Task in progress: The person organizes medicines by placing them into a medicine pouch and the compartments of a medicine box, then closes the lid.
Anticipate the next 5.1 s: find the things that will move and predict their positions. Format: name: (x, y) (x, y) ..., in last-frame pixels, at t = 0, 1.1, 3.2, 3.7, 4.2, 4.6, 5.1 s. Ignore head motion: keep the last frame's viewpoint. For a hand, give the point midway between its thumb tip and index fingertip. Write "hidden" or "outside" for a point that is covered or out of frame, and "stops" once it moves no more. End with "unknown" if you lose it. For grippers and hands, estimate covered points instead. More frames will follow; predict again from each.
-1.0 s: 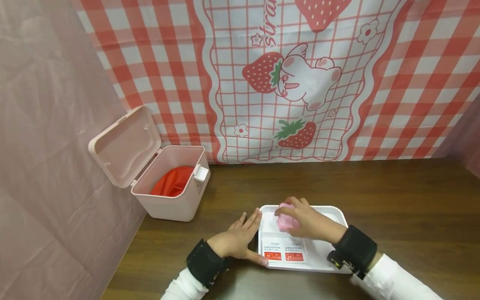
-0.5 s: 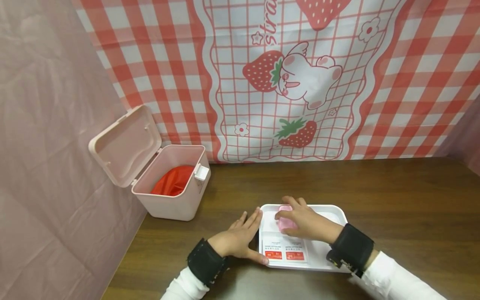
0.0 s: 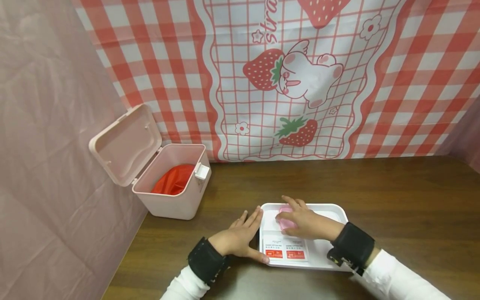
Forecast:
yellow pill case: hidden hidden hidden hidden hidden (387, 215) (345, 208)
right hand: (284, 224) (354, 209) unknown

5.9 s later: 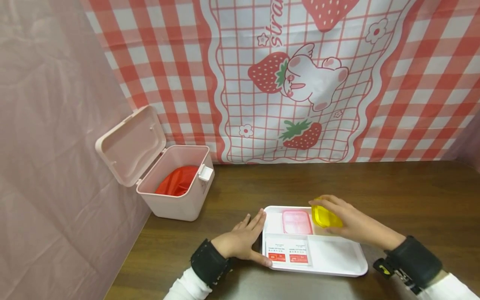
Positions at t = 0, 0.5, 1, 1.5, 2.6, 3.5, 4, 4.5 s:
right hand: (319, 218) (319, 222) (315, 225) (312, 229) (312, 228) (314, 230) (319, 225) (350, 228)

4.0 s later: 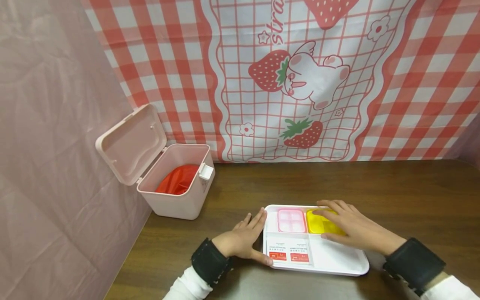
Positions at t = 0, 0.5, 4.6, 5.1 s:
right hand: (320, 225) (351, 228) unknown

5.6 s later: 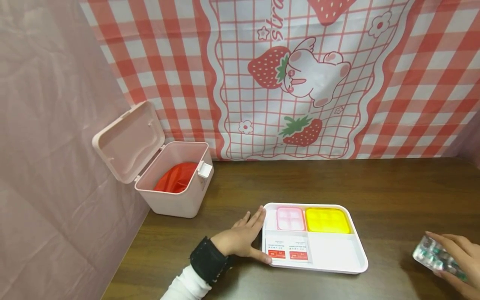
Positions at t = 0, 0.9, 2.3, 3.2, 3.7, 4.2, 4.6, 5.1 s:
blister pack of green and white capsules: hidden (351, 237) (331, 250) (331, 252) stops

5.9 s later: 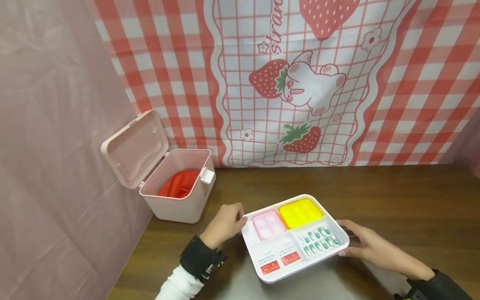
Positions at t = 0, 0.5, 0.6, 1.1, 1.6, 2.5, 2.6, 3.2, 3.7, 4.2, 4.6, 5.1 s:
small pink pill case: (269, 225) (240, 198) (235, 193) (204, 177) (175, 171) (160, 176) (160, 176) (159, 175) (161, 177) (163, 180) stops
yellow pill case: (300, 212) (265, 178) (258, 171) (220, 151) (188, 147) (175, 155) (175, 155) (175, 156) (177, 157) stops
blister pack of green and white capsules: (318, 240) (286, 195) (280, 186) (245, 158) (213, 149) (198, 157) (198, 157) (198, 159) stops
white compartment tray: (294, 236) (262, 203) (256, 197) (223, 172) (192, 163) (178, 170) (178, 170) (178, 170) (179, 172) stops
left hand: (249, 218) (219, 201) (214, 198) (186, 189) (158, 186) (144, 188) (144, 188) (142, 185) (145, 184) (145, 187) stops
right hand: (337, 236) (308, 192) (302, 182) (259, 164) (219, 175) (201, 191) (200, 192) (199, 193) (200, 195) (201, 193) stops

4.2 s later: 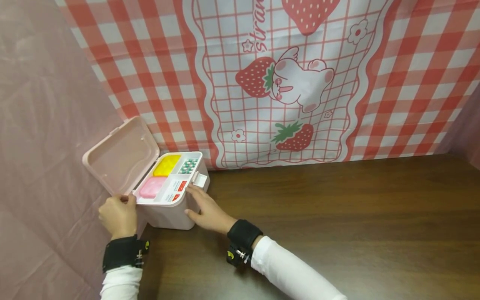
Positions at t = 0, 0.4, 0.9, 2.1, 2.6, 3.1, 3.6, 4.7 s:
small pink pill case: (152, 187) (153, 187) (153, 187) (152, 187) (156, 192) (159, 196) (163, 198) (191, 203)
yellow pill case: (167, 165) (167, 165) (167, 165) (166, 166) (172, 169) (176, 173) (182, 175) (219, 183)
blister pack of green and white capsules: (189, 166) (189, 166) (189, 166) (188, 167) (194, 172) (198, 176) (204, 180) (236, 200)
white compartment tray: (169, 178) (170, 179) (169, 179) (169, 179) (174, 184) (177, 189) (182, 193) (212, 207)
pink medicine box with hinged lid: (169, 192) (169, 192) (169, 192) (168, 192) (173, 197) (177, 202) (183, 207) (213, 222)
left hand: (134, 195) (136, 197) (136, 197) (124, 195) (125, 198) (135, 201) (143, 203) (171, 202)
right hand: (191, 198) (192, 199) (193, 196) (204, 180) (212, 169) (215, 166) (221, 170) (253, 192)

